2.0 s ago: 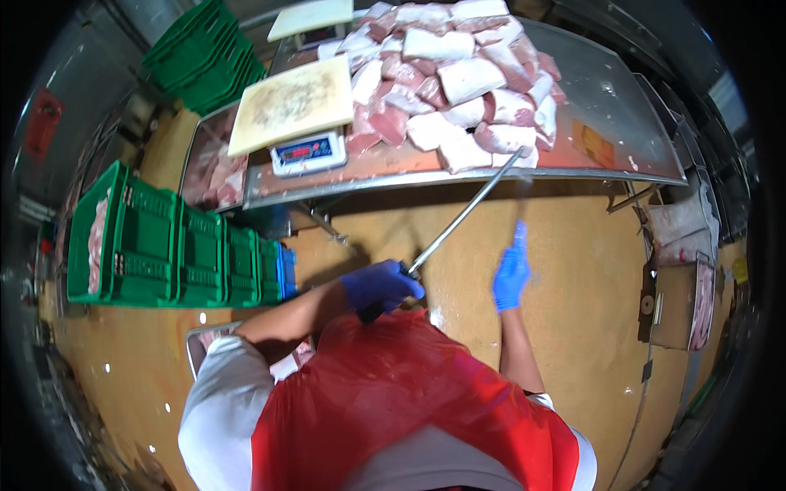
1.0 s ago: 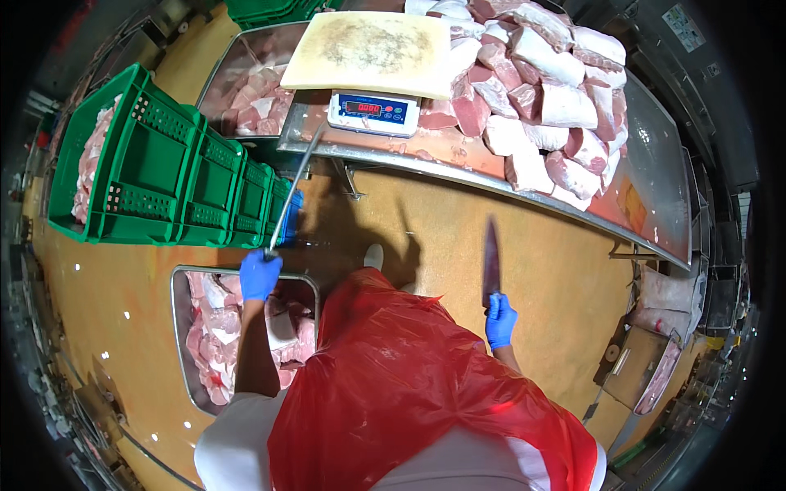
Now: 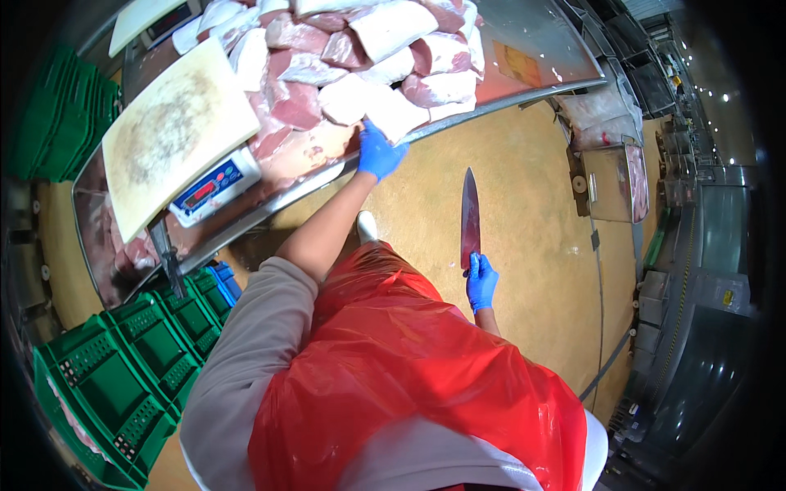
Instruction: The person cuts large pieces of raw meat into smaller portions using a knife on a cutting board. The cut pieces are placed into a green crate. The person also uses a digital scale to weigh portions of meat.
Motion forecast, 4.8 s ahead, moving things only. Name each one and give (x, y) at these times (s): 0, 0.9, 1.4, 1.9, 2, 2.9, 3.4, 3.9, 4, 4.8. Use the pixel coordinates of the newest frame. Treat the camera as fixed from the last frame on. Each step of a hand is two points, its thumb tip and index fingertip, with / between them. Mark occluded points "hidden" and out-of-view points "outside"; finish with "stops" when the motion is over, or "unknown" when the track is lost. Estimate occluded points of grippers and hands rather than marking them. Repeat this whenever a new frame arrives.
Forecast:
large black-handled knife: (470, 223) (457, 119) (390, 100) outside (260, 25) (302, 29) (405, 30) (502, 171) (506, 174) (387, 51)
fat-capped pork loin piece: (394, 113) (242, 115) (166, 145) (166, 145) (166, 145) (269, 410) hidden hidden hidden hidden
large fat-capped pork loin piece: (393, 29) (393, 29) (393, 29) (393, 29) (393, 29) (393, 29) (393, 29) (403, 26) (403, 25) (159, 128)
left hand: (393, 141)/(368, 129) (219, 130)/(217, 120) (101, 240)/(98, 232) (114, 240)/(104, 229) (137, 211)/(110, 193) (275, 397)/(265, 397) (268, 154)/(268, 133) (392, 53)/(395, 5) (394, 48)/(394, 1) (218, 140)/(191, 125)
right hand: (475, 254)/(470, 263) (463, 148)/(458, 155) (394, 133)/(392, 136) (269, 66)/(286, 45) (261, 87)/(273, 71) (307, 68)/(320, 58) (391, 84)/(394, 78) (475, 199)/(480, 197) (479, 199)/(484, 198) (383, 98)/(385, 93)

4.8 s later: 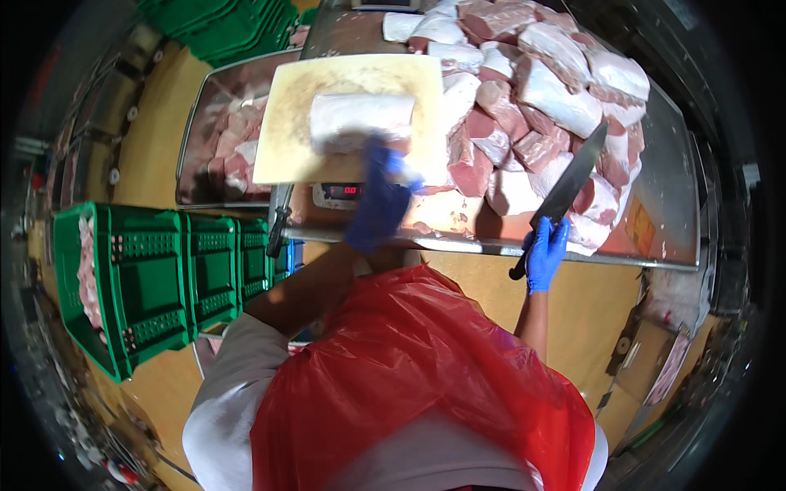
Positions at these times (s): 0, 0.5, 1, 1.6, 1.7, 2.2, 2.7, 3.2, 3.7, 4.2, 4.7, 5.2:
large black-handled knife: (569, 184) (422, 136) (396, 142) (390, 180) (426, 211) (324, 133) (429, 148) (384, 147) (416, 93) (351, 152) (385, 148) (402, 130)
large fat-capped pork loin piece: (361, 120) (359, 115) (386, 116) stops
thin pork trimming: hidden hidden hidden hidden hidden (350, 164) (67, 300) hidden hidden hidden hidden hidden
thin pork slice: hidden hidden hidden hidden hidden hidden hidden (381, 159) (379, 162) (377, 166) (280, 224) hidden
left hand: (409, 173)/(391, 138) (303, 140)/(308, 107) (318, 156)/(319, 134) (311, 150)/(310, 149) (298, 153)/(296, 146) (345, 176)/(339, 161) (78, 300)/(73, 288) (304, 213)/(304, 198) (400, 169)/(401, 155) (372, 189)/(367, 179) (241, 217)/(235, 215) (125, 215)/(111, 205)
right hand: (543, 221)/(546, 217) (421, 193)/(426, 192) (408, 198)/(415, 190) (429, 224)/(430, 210) (465, 251)/(466, 237) (386, 175)/(382, 161) (476, 196)/(479, 188) (445, 159)/(439, 148) (458, 148)/(462, 141) (420, 168)/(420, 154) (453, 178)/(457, 169) (452, 175)/(455, 167)

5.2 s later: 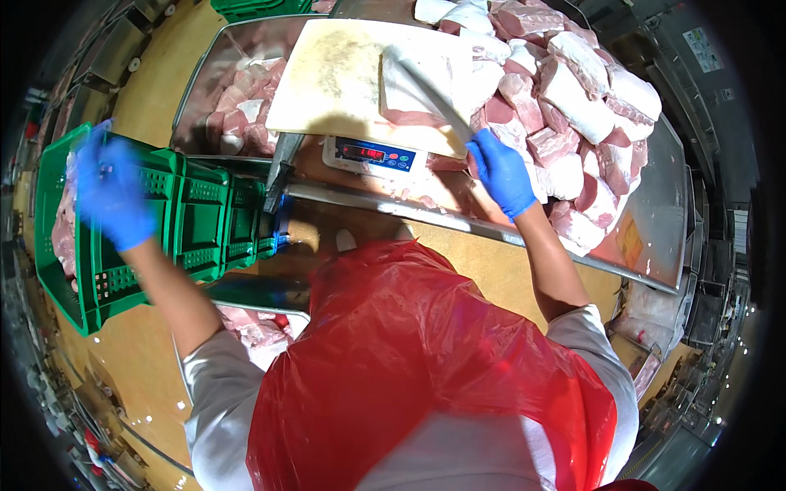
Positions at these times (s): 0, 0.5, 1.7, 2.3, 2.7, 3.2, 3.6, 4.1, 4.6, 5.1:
large black-handled knife: (432, 98) (464, 136) (326, 143) (310, 134) (354, 135) (499, 87) (468, 68) (347, 51) (432, 160) (366, 99)
large fat-capped pork loin piece: (418, 86) (418, 86) (418, 86) (418, 86) (418, 86) (418, 86) (412, 81) (394, 78) stops
small pork trimming: hidden hidden (269, 113) (285, 127) (63, 191) hidden hidden hidden hidden hidden
left hand: (123, 137)/(110, 125) (340, 169)/(342, 159) (285, 129)/(256, 111) (276, 135)/(277, 134) (68, 198)/(61, 196) (274, 71)/(273, 52) (402, 50)/(390, 44) (351, 97)/(349, 98) (340, 117)/(335, 118) (353, 118)/(349, 109)
right hand: (474, 149)/(478, 143) (522, 159)/(516, 151) (362, 176)/(370, 170) (366, 183)/(370, 168) (399, 187)/(387, 177) (486, 110)/(471, 112) (454, 88)/(447, 85) (379, 94)/(387, 88) (477, 203)/(478, 187) (411, 139)/(412, 128)

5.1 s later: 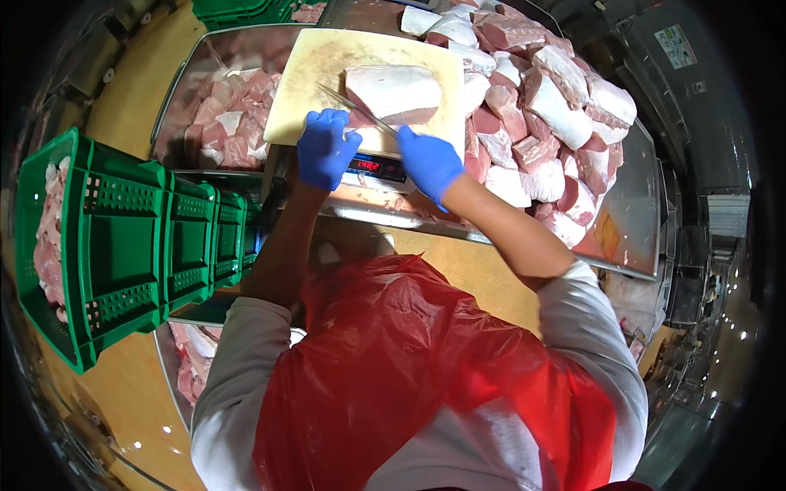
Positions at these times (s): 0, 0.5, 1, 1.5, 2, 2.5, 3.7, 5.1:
large black-handled knife: (365, 113) (474, 126) (434, 69) (356, 58) (434, 111) (357, 103) (450, 115) (357, 85)
small pork trimming: (359, 119) (83, 152) hidden hidden hidden hidden hidden hidden
thin pork trimming: hidden hidden hidden hidden (342, 110) (356, 117) (18, 277) hidden
left hand: (352, 132)/(347, 123) (84, 168)/(76, 172) (350, 79)/(352, 64) (344, 110)/(345, 103) (345, 116)/(330, 106) (342, 112)/(329, 112) (14, 271)/(13, 265) (381, 140)/(387, 131)
right hand: (410, 152)/(410, 141) (477, 184)/(481, 183) (427, 98)/(426, 97) (380, 100)/(387, 99) (483, 162)/(490, 155) (397, 142)/(398, 129) (483, 160)/(488, 158) (411, 120)/(413, 110)

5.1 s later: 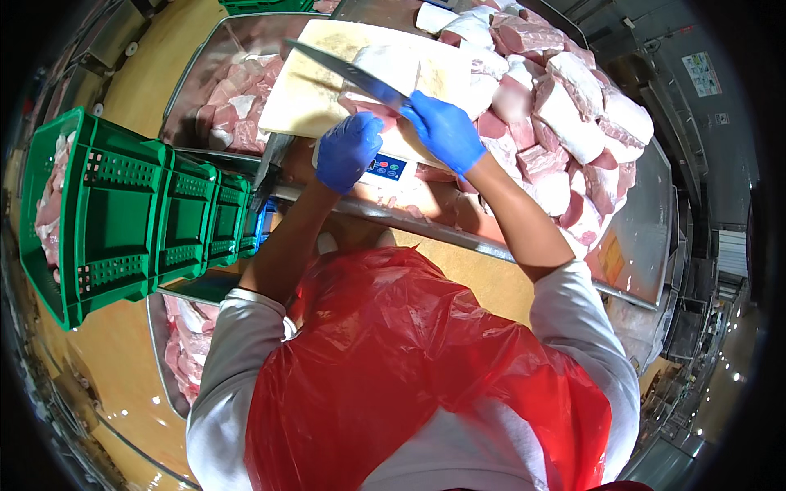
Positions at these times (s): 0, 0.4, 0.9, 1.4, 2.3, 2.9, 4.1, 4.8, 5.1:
large black-handled knife: (354, 77) (437, 124) (467, 102) (438, 75) (336, 60) (392, 134) (434, 86) (368, 70) (365, 126)
large fat-capped pork loin piece: (383, 76) (383, 76) (383, 76) (380, 81) (379, 95) stops
thin pork slice: (378, 115) (366, 130) (16, 218) hidden hidden hidden hidden hidden hidden
left hand: (375, 135)/(381, 126) (359, 151)/(357, 141) (30, 233)/(26, 228) (367, 54)/(363, 34) (348, 118)/(339, 123) (334, 136)/(328, 142) (339, 61)/(346, 46) (350, 124)/(350, 114) (340, 128)/(340, 120)
right hand: (406, 116)/(411, 106) (500, 137)/(497, 127) (473, 152)/(474, 152) (427, 105)/(417, 105) (364, 117)/(374, 111) (441, 201)/(447, 186) (421, 125)/(423, 119) (382, 128)/(392, 125) (405, 175)/(412, 168)

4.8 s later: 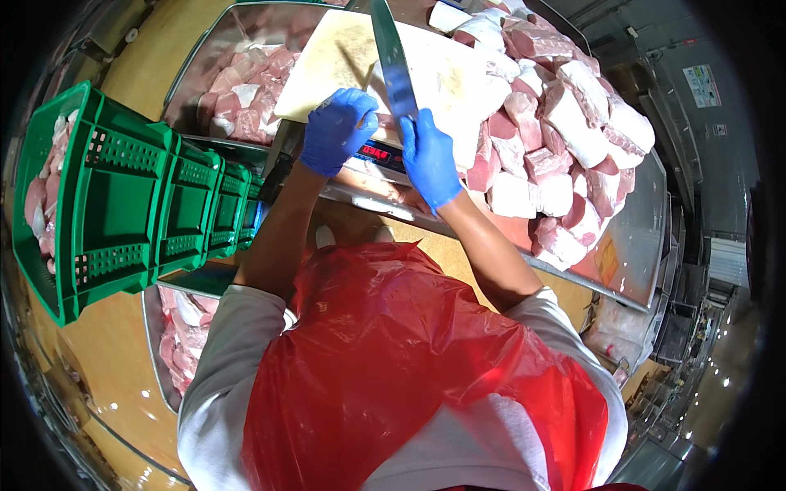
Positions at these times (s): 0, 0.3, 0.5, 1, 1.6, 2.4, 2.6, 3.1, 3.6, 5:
large black-handled knife: (393, 64) (384, 119) (443, 181) (380, 123) (455, 120) (465, 151) (446, 121) (414, 120) (472, 80) (480, 115)
thin pork trimming: hidden hidden (351, 116) (350, 117) (36, 200) hidden hidden hidden hidden hidden
left hand: (371, 116)/(373, 106) (360, 120)/(361, 111) (330, 119)/(328, 112) (350, 117)/(341, 117) (26, 219)/(23, 214) (326, 159)/(332, 150) (333, 141)/(339, 126) (304, 125)/(313, 108) (437, 142)/(446, 127) unknown
right hand: (404, 122)/(413, 120) (422, 170)/(428, 163) (490, 228)/(491, 219) (422, 170)/(425, 157) (481, 173)/(485, 169) (510, 174)/(514, 166) (502, 162)/(508, 156) (471, 149)/(474, 141) (496, 132)/(499, 126) (491, 165)/(489, 167)

